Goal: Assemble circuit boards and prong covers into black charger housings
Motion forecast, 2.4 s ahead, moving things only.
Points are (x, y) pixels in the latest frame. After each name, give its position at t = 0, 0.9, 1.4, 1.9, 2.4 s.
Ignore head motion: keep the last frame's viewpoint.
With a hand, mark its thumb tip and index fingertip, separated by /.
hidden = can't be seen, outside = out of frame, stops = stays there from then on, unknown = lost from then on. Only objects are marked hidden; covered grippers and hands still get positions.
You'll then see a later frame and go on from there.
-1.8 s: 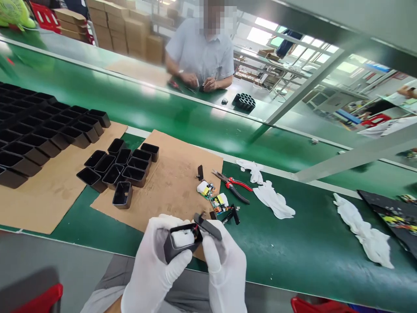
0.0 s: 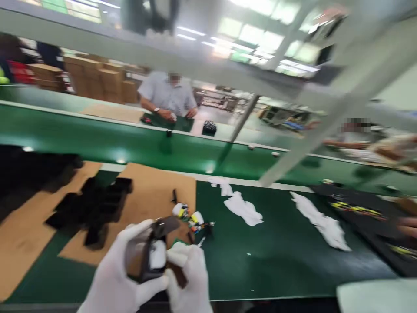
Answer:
black charger housing: (147, 259) (136, 268) (132, 275) (129, 284) (124, 285)
circuit board with wired black prong cover: (159, 248) (147, 249) (147, 252) (147, 254) (139, 268)
left hand: (161, 275)/(151, 230) (144, 267)/(145, 244) (130, 277)/(145, 245) (132, 280)/(137, 252) (148, 300)/(135, 255)
right hand: (176, 264)/(176, 252) (146, 239)/(146, 247) (141, 244)/(139, 248) (141, 255)/(138, 255) (110, 310)/(130, 267)

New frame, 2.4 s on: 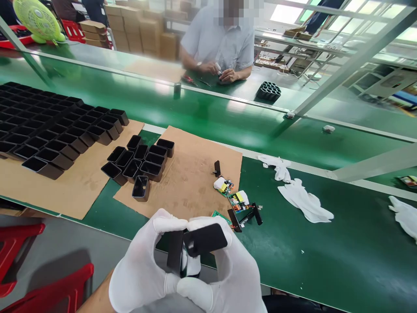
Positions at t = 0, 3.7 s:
black charger housing: (175, 252) (181, 234)
circuit board with wired black prong cover: (197, 249) (220, 239)
left hand: (199, 275)/(187, 228) (195, 247)/(186, 203)
right hand: (168, 281)/(186, 243) (208, 247)/(213, 222)

